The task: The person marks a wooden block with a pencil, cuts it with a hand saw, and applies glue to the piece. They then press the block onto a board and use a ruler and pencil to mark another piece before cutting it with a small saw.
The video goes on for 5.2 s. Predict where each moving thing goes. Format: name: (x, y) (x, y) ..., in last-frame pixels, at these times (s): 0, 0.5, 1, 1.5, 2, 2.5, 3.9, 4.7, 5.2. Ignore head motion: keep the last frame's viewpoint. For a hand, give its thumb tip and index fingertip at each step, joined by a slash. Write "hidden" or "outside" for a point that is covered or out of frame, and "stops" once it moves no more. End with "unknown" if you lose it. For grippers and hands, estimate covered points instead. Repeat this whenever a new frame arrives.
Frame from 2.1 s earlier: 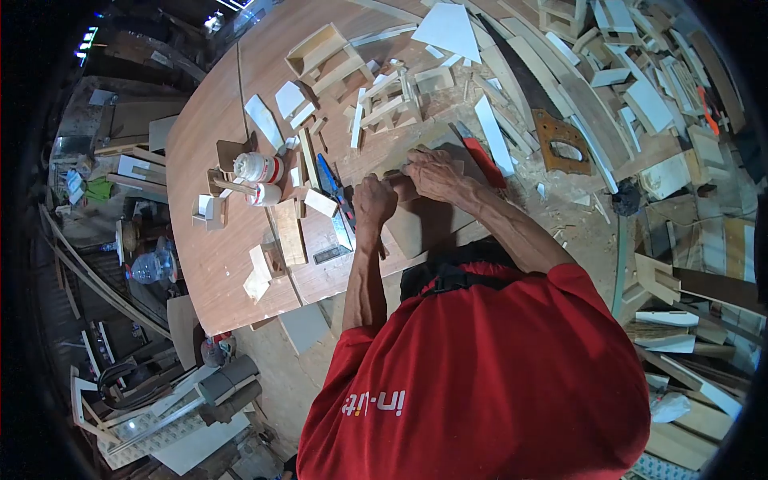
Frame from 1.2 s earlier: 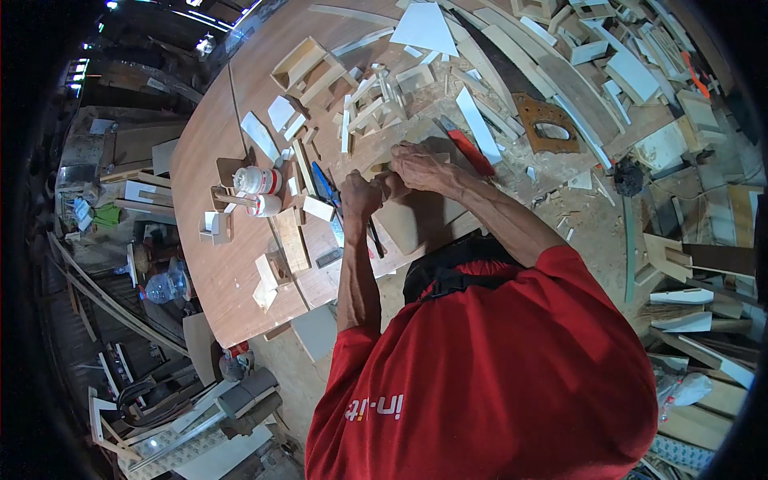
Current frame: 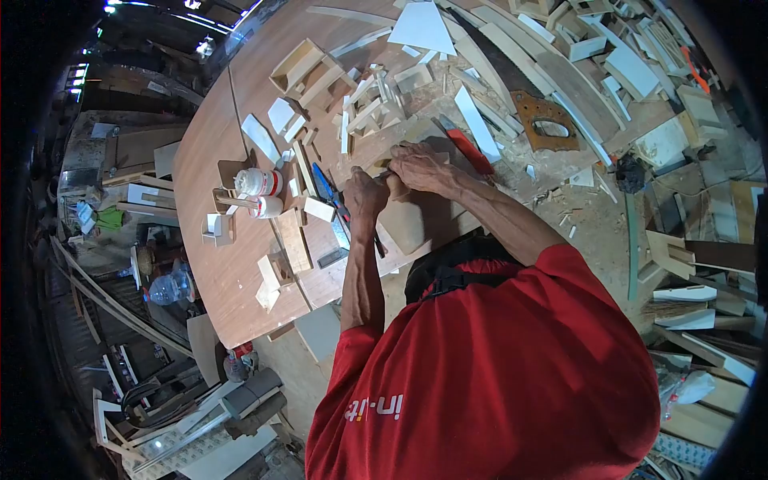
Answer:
left hand: (381, 179)/(363, 178) (382, 177)/(364, 178) (377, 182)/(368, 182) (376, 182)/(372, 177) (380, 179)/(361, 173) (379, 180)/(358, 178) (377, 179)/(374, 174) (377, 184)/(378, 177) (377, 183)/(370, 173)

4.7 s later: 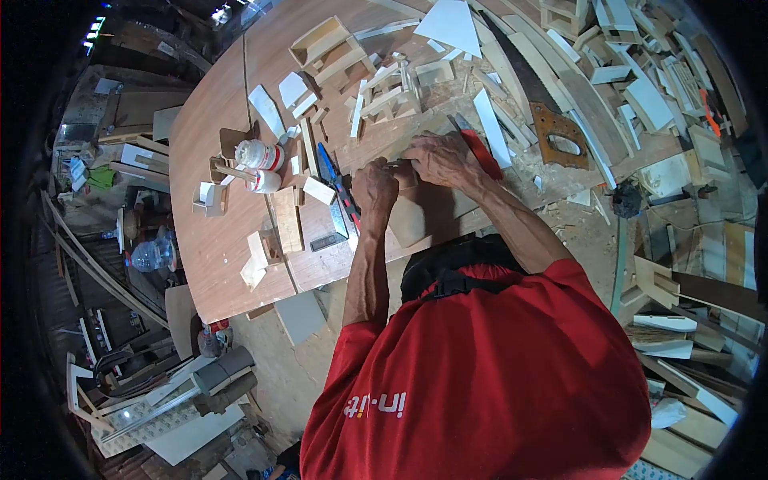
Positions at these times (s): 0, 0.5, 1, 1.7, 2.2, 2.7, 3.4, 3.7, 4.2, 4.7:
small pale wooden block: hidden hidden hidden hidden (446, 158) (446, 158) (437, 131) (443, 96) stops
left hand: (385, 172)/(387, 166) (384, 171)/(379, 161) (382, 172)/(369, 161) (383, 171)/(381, 148) (397, 171)/(400, 162) stops
right hand: (416, 164)/(410, 157) (415, 161)/(413, 161) (414, 162)/(410, 160) (413, 163)/(409, 160) (416, 184)/(428, 188) (420, 181)/(431, 187) (438, 145)/(442, 120) (442, 109)/(448, 85) (446, 100)/(446, 78) (475, 108)/(478, 94)

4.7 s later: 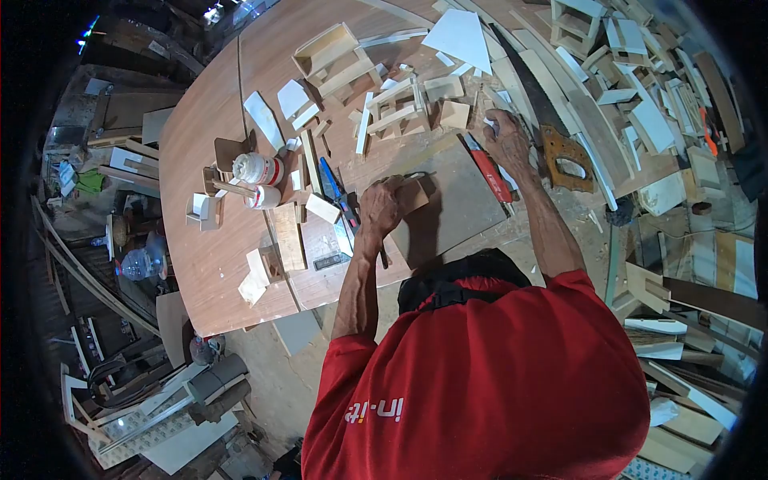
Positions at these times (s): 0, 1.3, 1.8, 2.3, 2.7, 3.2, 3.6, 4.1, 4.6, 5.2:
small wooden block assembly: (412, 196) (413, 194) (413, 194) (412, 195) (412, 194) (413, 195) (412, 194) (414, 186) (428, 183) (444, 180)
dark pencil: hidden hidden hidden hidden (536, 161) (454, 186) (462, 199) (446, 207) (462, 207) (480, 205)
small angled wooden strip: hidden hidden hidden hidden hidden hidden hidden hidden (416, 168) (435, 158)
left hand: (400, 193)/(406, 180) (400, 190)/(403, 178) (402, 188)/(406, 181) (400, 189)/(406, 180) (402, 190)/(403, 176) (402, 193)/(403, 178) (402, 191)/(406, 179) (401, 184)/(405, 179) (407, 181)/(413, 181) (424, 171)/(434, 166)
right hand: (486, 129)/(489, 114) (516, 115)/(521, 117) (520, 143)/(521, 139) (517, 157)/(518, 148) (533, 167)/(539, 155) (453, 206)/(456, 204) (445, 195)/(448, 194) (425, 195)/(435, 196) (436, 188)/(447, 187) (455, 183)/(463, 184)

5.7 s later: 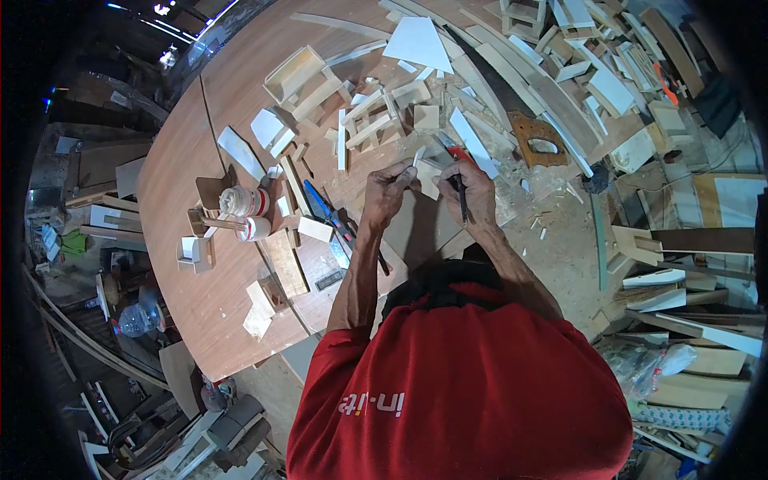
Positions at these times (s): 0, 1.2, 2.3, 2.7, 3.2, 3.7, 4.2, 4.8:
small wooden block assembly: (428, 178) (430, 173) (433, 166) (432, 181) (438, 184) (438, 185) (439, 186) (412, 163)
dark pencil: (462, 199) (460, 199) (459, 202) (487, 180) (479, 177) (480, 178) (480, 180) (485, 191)
small angled wooden strip: (419, 156) (421, 156) (421, 155) (426, 162) (433, 166) (435, 167) (435, 168) (402, 156)
left hand: (412, 169)/(421, 168) (412, 175)/(419, 163) (433, 196)/(421, 154) (438, 208)/(428, 166) (442, 213)/(433, 169) (440, 214)/(432, 172) (440, 214)/(434, 171) (410, 171)/(418, 156)
right hand: (438, 179)/(447, 178) (439, 182)/(444, 180) (441, 185)/(444, 180) (467, 164)/(461, 158) (450, 175)/(449, 170) (450, 175)/(449, 170) (451, 177)/(449, 173) (469, 179)/(469, 174)

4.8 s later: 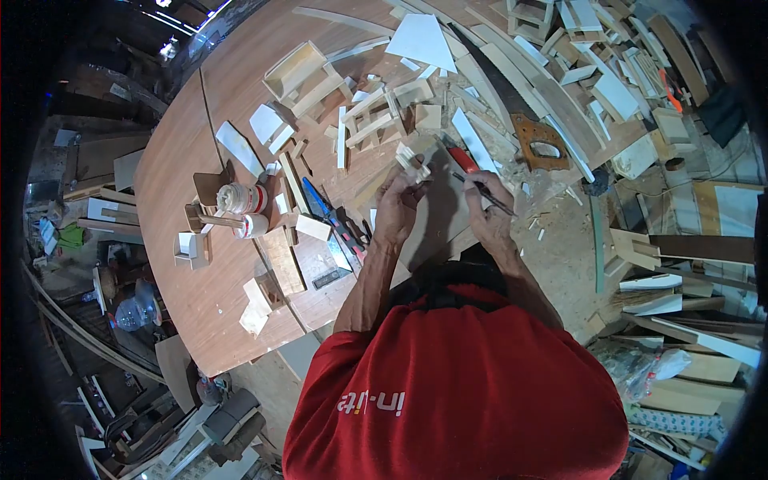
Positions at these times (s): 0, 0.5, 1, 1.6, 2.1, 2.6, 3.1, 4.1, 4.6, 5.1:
small wooden block assembly: (413, 164) (409, 162) (412, 163) (411, 163) (412, 164) (421, 169) (423, 179) stops
dark pencil: (486, 196) (456, 203) (456, 203) (453, 202) (452, 203) (498, 188) (454, 186) (441, 180) (440, 189) (380, 219)
small angled wooden strip: (403, 157) (397, 156) (400, 156) (399, 156) (400, 157) (412, 156) (412, 163) (380, 198) (364, 217) (355, 229)
left hand: (411, 173)/(419, 157) (401, 166)/(412, 153) (404, 166)/(416, 155) (406, 166)/(415, 155) (406, 167)/(415, 156) (425, 185)/(420, 157) (429, 197)/(421, 168) (379, 208)/(385, 201) (366, 230)/(358, 220) (355, 243)/(344, 232)
right hand: (470, 183)/(471, 178) (443, 193)/(444, 184) (443, 193)/(444, 182) (438, 194)/(438, 184) (437, 195)/(437, 185) (481, 171)/(477, 165) (434, 185)/(441, 169) (432, 171)/(435, 157) (431, 180)/(430, 170) (376, 232)/(375, 204)

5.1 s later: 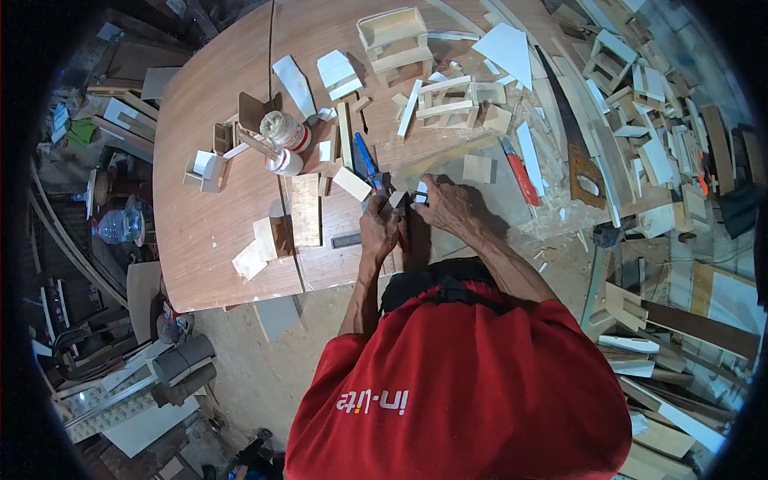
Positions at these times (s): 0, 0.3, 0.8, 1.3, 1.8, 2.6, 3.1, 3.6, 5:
dark pencil: (427, 196) (438, 186) (549, 188) hidden hidden hidden hidden hidden hidden
small angled wooden strip: (397, 198) (410, 198) (481, 201) (487, 201) (491, 204) (491, 202) (491, 203) (480, 206) (480, 206)
metal try square: (350, 240) (350, 240) (350, 240) (350, 240) (350, 240) (350, 240) (350, 240) (347, 239) (326, 222)
left hand: (396, 212)/(386, 198) (403, 210)/(398, 198) (470, 213)/(471, 199) (482, 216)/(482, 198) (483, 213)/(484, 199) (486, 212)/(485, 199) (486, 215)/(485, 200) (395, 214)/(384, 210) (365, 200)/(342, 199)
right hand: (419, 207)/(427, 180) (433, 193)/(441, 177) (541, 185)/(546, 187) (541, 164)/(553, 160) (539, 157)/(551, 157) (531, 159)/(540, 149) (521, 190)/(535, 177) (523, 198)/(530, 198) (511, 209)/(518, 208)

